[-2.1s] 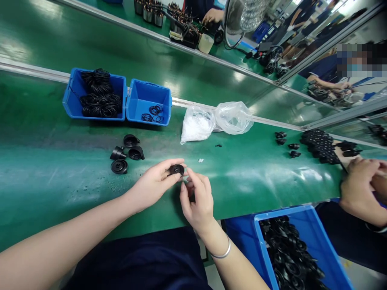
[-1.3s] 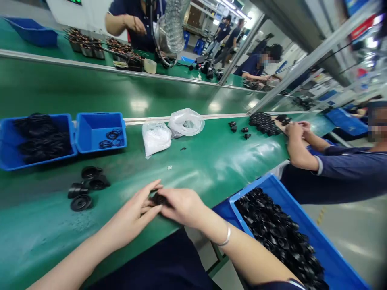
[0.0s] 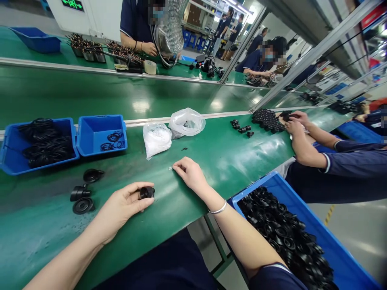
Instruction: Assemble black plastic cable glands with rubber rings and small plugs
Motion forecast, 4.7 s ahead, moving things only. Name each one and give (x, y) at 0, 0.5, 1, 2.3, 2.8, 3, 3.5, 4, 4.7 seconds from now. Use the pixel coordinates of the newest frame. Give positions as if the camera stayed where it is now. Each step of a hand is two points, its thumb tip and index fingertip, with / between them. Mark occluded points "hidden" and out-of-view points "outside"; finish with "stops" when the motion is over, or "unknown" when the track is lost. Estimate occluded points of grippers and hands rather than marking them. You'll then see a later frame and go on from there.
right hand: (175, 167)/(174, 169) (175, 168)/(174, 172) (156, 199)/(151, 198) (184, 154)/(183, 156) (185, 157)/(184, 159) (185, 157)/(185, 160) (153, 194)/(151, 194) (159, 203)/(148, 194) (161, 206)/(148, 194)

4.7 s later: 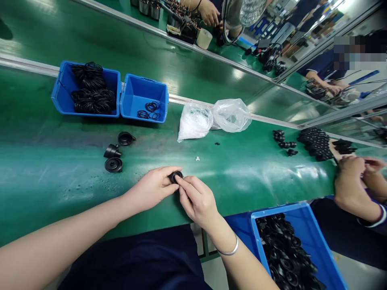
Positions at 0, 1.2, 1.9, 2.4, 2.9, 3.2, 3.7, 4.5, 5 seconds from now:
black plastic gland cap: (126, 139) (126, 139) (126, 139) (148, 153) (172, 169) (177, 175) stops
left hand: (178, 186)/(183, 172) (182, 184)/(185, 177) (176, 177)/(181, 156) (138, 153)/(146, 139) (182, 178)/(180, 163) (187, 183)/(187, 170) (185, 183)/(189, 169) (173, 184)/(183, 170) (172, 184)/(182, 170)
right hand: (184, 193)/(176, 177) (178, 199)/(175, 181) (249, 166)/(260, 157) (230, 168)/(228, 161) (205, 161)/(203, 160) (205, 163)/(202, 161) (207, 162)/(203, 163) (181, 187)/(176, 183) (180, 186)/(175, 181)

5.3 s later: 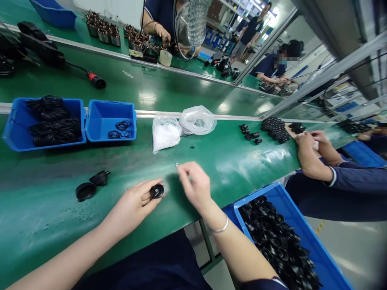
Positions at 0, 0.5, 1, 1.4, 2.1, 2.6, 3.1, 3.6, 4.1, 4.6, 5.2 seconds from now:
black plastic gland cap: (157, 191) (159, 190) (154, 190) (152, 191) (149, 191) (147, 192) (148, 192) (153, 197) (202, 162) hidden hidden
black plastic gland cap: (100, 178) (100, 178) (100, 178) (100, 178) (100, 178) (100, 178) (100, 178) (100, 178) (115, 176) (128, 175) (152, 188)
left hand: (160, 197)/(162, 182) (162, 198)/(163, 183) (161, 197)/(163, 184) (157, 198)/(163, 183) (155, 197)/(162, 184) (155, 198)/(162, 184) (157, 197)/(162, 183) (158, 196)/(166, 187) (139, 179)/(132, 159) (129, 181)/(126, 173) (158, 188)/(162, 177)
right hand: (182, 171)/(177, 170) (192, 148)/(190, 149) (169, 183)/(168, 184) (160, 192)/(156, 191) (163, 205)/(152, 188) (163, 205)/(151, 190) (165, 205)/(152, 191) (163, 205)/(157, 186) (198, 166)/(201, 159) (203, 164)/(202, 158) (181, 167)/(179, 169)

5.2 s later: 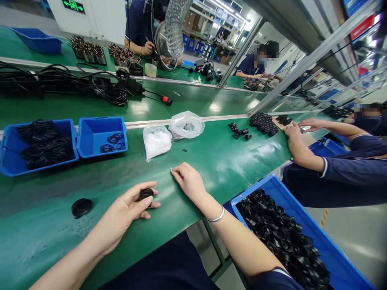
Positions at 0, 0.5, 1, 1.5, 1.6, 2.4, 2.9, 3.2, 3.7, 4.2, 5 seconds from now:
left hand: (151, 195)/(155, 184) (154, 202)/(156, 187) (151, 203)/(156, 186) (151, 202)/(152, 184) (154, 202)/(153, 185) (158, 203)/(156, 188) (157, 203)/(156, 189) (155, 205)/(156, 189) (155, 205)/(156, 189) (152, 206)/(156, 188) (148, 191)/(156, 185)
right hand: (175, 172)/(173, 174) (167, 185)/(165, 186) (156, 198)/(152, 200) (151, 196)/(151, 202) (161, 185)/(160, 188) (189, 152)/(188, 154) (158, 197)/(156, 196) (154, 197)/(151, 198) (159, 208)/(149, 196) (159, 212)/(147, 196) (168, 200)/(161, 189)

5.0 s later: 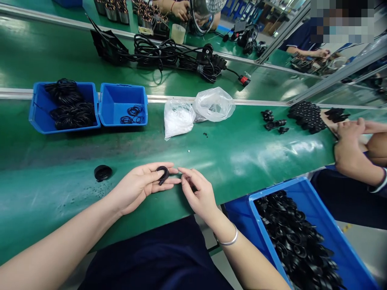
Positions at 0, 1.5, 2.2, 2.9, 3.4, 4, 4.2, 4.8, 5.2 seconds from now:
black plastic gland cap: (103, 172) hidden (166, 184) (162, 178) (163, 178) stops
small white plug: (189, 151) (189, 151) (189, 153) (187, 157) (164, 177) (165, 176) (166, 177) (166, 177) hidden
right hand: (185, 182)/(179, 170) (228, 152)/(229, 144) (194, 153)/(192, 154) (190, 158)/(188, 161) (170, 184)/(164, 181) (194, 158)/(190, 157) (210, 140)/(210, 138) (188, 161)/(187, 163) (171, 178)/(167, 177)

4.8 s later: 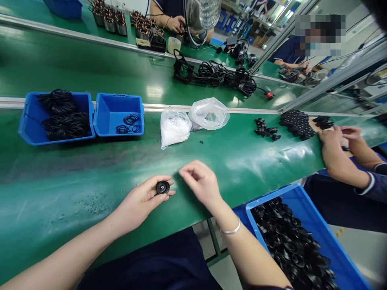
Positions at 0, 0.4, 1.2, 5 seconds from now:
right hand: (184, 170)/(183, 173) (167, 189)/(163, 189) (170, 201)/(159, 186) outside

